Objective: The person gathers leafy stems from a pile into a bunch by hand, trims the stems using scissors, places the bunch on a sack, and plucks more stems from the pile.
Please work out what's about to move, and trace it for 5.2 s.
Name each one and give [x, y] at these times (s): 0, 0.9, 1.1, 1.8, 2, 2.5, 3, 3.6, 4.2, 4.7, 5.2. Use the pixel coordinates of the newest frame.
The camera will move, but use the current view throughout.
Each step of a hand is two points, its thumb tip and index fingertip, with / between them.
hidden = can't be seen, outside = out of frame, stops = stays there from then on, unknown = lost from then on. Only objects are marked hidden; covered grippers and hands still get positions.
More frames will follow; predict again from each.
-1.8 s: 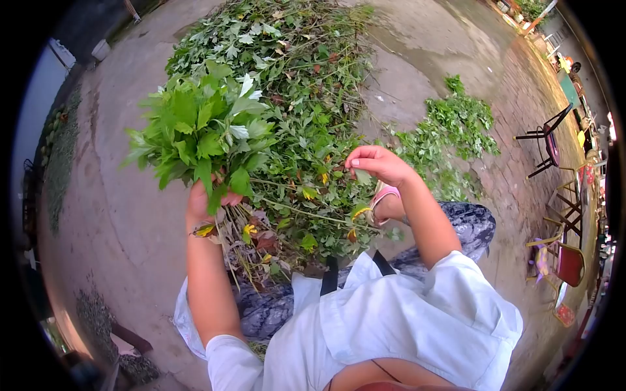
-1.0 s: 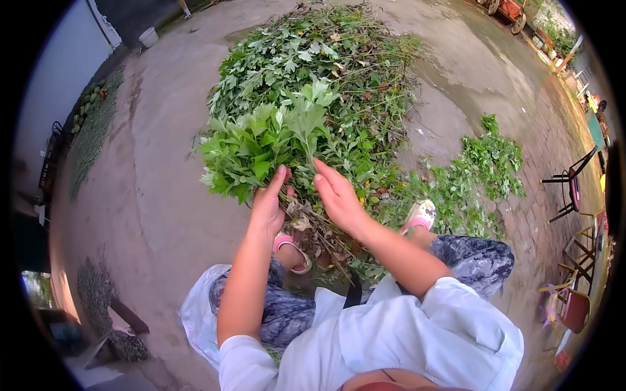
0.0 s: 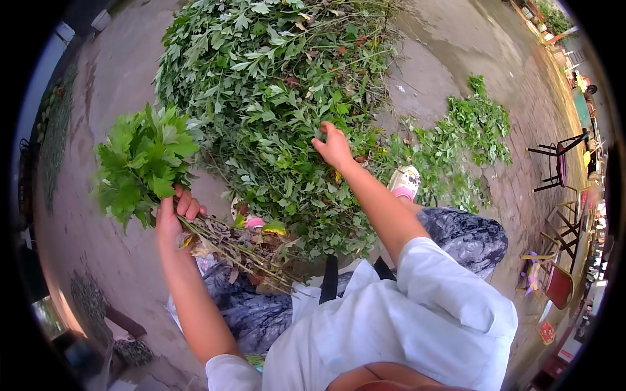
bunch of leafy green stems: [158, 180] [186, 175] [188, 173] [196, 173] [193, 166] [213, 163] [208, 159] [204, 149] [259, 147] [231, 148] [206, 154]
left hand: [166, 184]/[176, 194] [214, 178]/[230, 181] [214, 179]/[228, 187] [223, 186]/[232, 198] [224, 173]/[240, 177] [240, 180]/[242, 181] [232, 168]/[234, 182] [246, 156]/[251, 155] [286, 179]/[293, 184] [275, 170]/[279, 167] [246, 187]/[252, 186]
right hand: [317, 138]/[322, 125] [308, 189]/[298, 175] [350, 158]/[334, 154] [288, 215]/[281, 167] [281, 195]/[285, 179] [297, 215]/[304, 207] [349, 228]/[351, 206] [350, 159]/[335, 169] [298, 194]/[292, 193] [359, 151]/[338, 164] [335, 213]/[308, 192]

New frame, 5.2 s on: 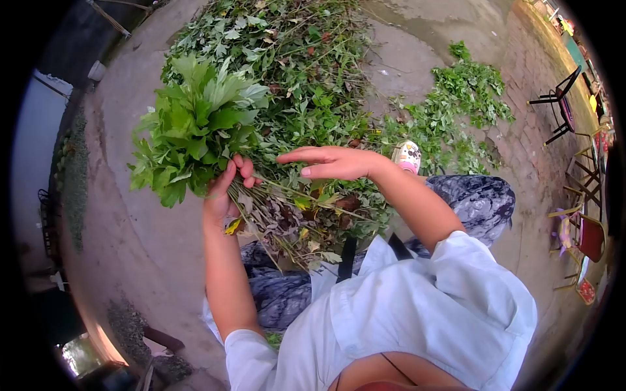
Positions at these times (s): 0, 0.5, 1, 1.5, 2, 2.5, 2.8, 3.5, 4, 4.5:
bunch of leafy green stems: [201, 145] [193, 157] [184, 163] [167, 178] [171, 177] [175, 182] [177, 183] [180, 177] [183, 176] [206, 160]
left hand: [230, 162]/[237, 164] [222, 172]/[228, 173] [206, 174]/[212, 176] [187, 185]/[191, 188] [193, 188]/[196, 191] [196, 191]/[198, 195] [198, 191]/[200, 194] [202, 190]/[204, 189] [204, 188]/[207, 187] [226, 173]/[234, 168]
right hand: [303, 172]/[282, 163] [323, 126]/[318, 134] [351, 123]/[351, 130] [349, 155]/[343, 154] [338, 126]/[338, 128] [335, 148]/[336, 145] [341, 176]/[339, 173] [327, 130]/[328, 131] [312, 143]/[317, 144] [314, 129]/[310, 129]

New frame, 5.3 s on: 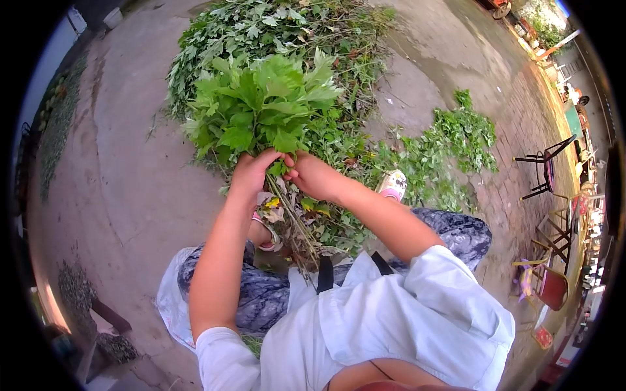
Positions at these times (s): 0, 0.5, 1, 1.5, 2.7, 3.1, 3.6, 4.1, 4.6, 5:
bunch of leafy green stems: [262, 125] [257, 123] [254, 117] [251, 119] [180, 142] [169, 151] [175, 150] [178, 150] [177, 178] [170, 181]
thin green sprig: hidden hidden hidden hidden hidden hidden hidden [326, 180] [191, 154] hidden
left hand: [277, 149]/[287, 153] [276, 143]/[277, 152] [272, 137]/[275, 145] [277, 143]/[277, 142] [193, 159]/[204, 151] [184, 168]/[192, 160] [190, 167]/[197, 161] [194, 167]/[199, 161] [194, 184]/[199, 185] [186, 189]/[193, 187]
right hand: [288, 173]/[288, 169] [318, 188]/[314, 165] [314, 176]/[303, 181] [284, 164]/[279, 141] [328, 160]/[330, 160] [347, 131]/[345, 130] [348, 148]/[344, 146] [328, 181]/[333, 184] [156, 215]/[150, 219] [280, 151]/[281, 154]

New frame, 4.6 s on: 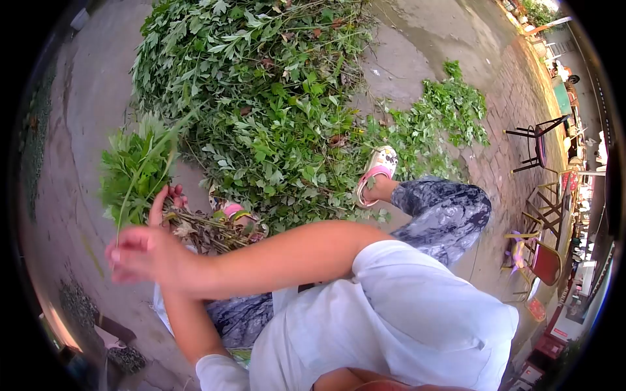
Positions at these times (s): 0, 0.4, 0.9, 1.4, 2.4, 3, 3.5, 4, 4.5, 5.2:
bunch of leafy green stems: [145, 186] [137, 192] [141, 170] [139, 179] [133, 184] [134, 188] [136, 183] [137, 181] [188, 145] [199, 124]
left hand: [164, 189]/[170, 189] [154, 199]/[162, 194] [155, 181]/[166, 186] [155, 188]/[166, 196] [148, 192]/[160, 197] [154, 194]/[164, 197] [156, 192]/[163, 193] [158, 191]/[167, 187] [217, 172]/[216, 167] [231, 157]/[237, 147]
right hand: [119, 254]/[115, 257] [255, 140]/[257, 142] [340, 108]/[343, 107] [309, 123]/[313, 126] [304, 125]/[304, 114] [324, 135]/[321, 128] [343, 133]/[351, 127] [315, 151]/[324, 147] [255, 142]/[252, 132] [252, 157]/[251, 154]

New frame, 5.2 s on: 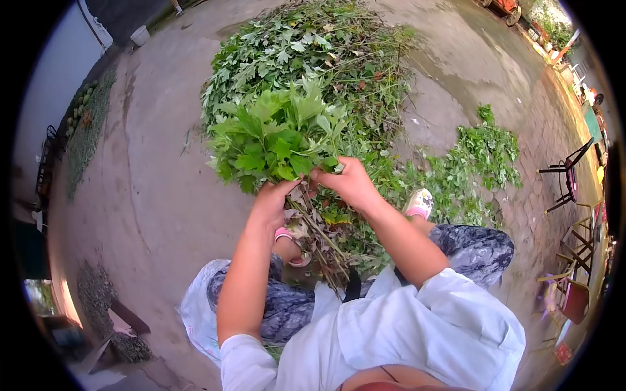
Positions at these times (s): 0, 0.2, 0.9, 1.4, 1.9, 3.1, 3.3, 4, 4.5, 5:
bunch of leafy green stems: [276, 149] [274, 148] [294, 148] [264, 140] [283, 145] [256, 152] [234, 157] [231, 161] [237, 164] [255, 158]
left hand: [297, 175]/[302, 169] [298, 176]/[303, 170] [318, 182]/[319, 178] [287, 162]/[290, 163] [301, 177]/[306, 175] [278, 173]/[283, 175] [255, 174]/[259, 176] [241, 178]/[251, 178] [253, 181]/[260, 180] [270, 178]/[276, 175]
right hand: [314, 174]/[313, 173] [311, 175]/[308, 174] [331, 191]/[328, 187] [422, 160]/[404, 159] [315, 191]/[308, 195] [299, 190]/[289, 178] [340, 217]/[324, 212] [355, 168]/[354, 177] [364, 151]/[367, 153] [371, 151]/[361, 134]

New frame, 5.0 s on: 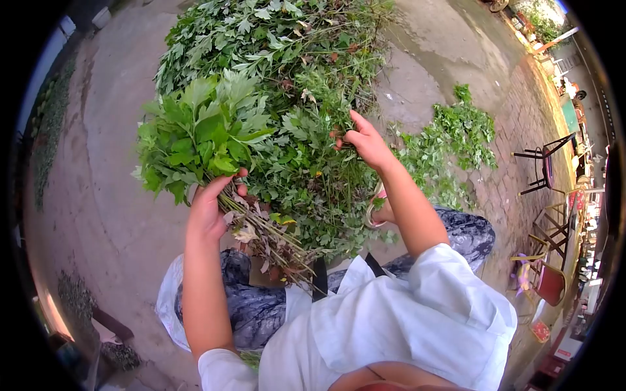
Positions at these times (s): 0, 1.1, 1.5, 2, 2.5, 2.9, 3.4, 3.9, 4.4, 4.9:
bunch of leafy green stems: [205, 152] [179, 148] [199, 139] [190, 144] [200, 134] [198, 140] [196, 139] [215, 141] [208, 136] [202, 141]
left hand: [225, 174]/[233, 170] [204, 169]/[210, 169] [220, 172]/[229, 174] [211, 174]/[217, 176] [217, 170]/[226, 171] [219, 170]/[225, 169] [215, 170]/[221, 171] [234, 175]/[240, 176] [226, 172]/[234, 173] [218, 173]/[226, 174]
right hand: [345, 134]/[334, 114] [355, 156]/[348, 148] [276, 190]/[273, 167] [312, 205]/[304, 180] [319, 211]/[312, 201] [336, 152]/[339, 171] [313, 205]/[299, 198] [330, 217]/[325, 211] [328, 206]/[315, 196] [319, 208]/[313, 209]

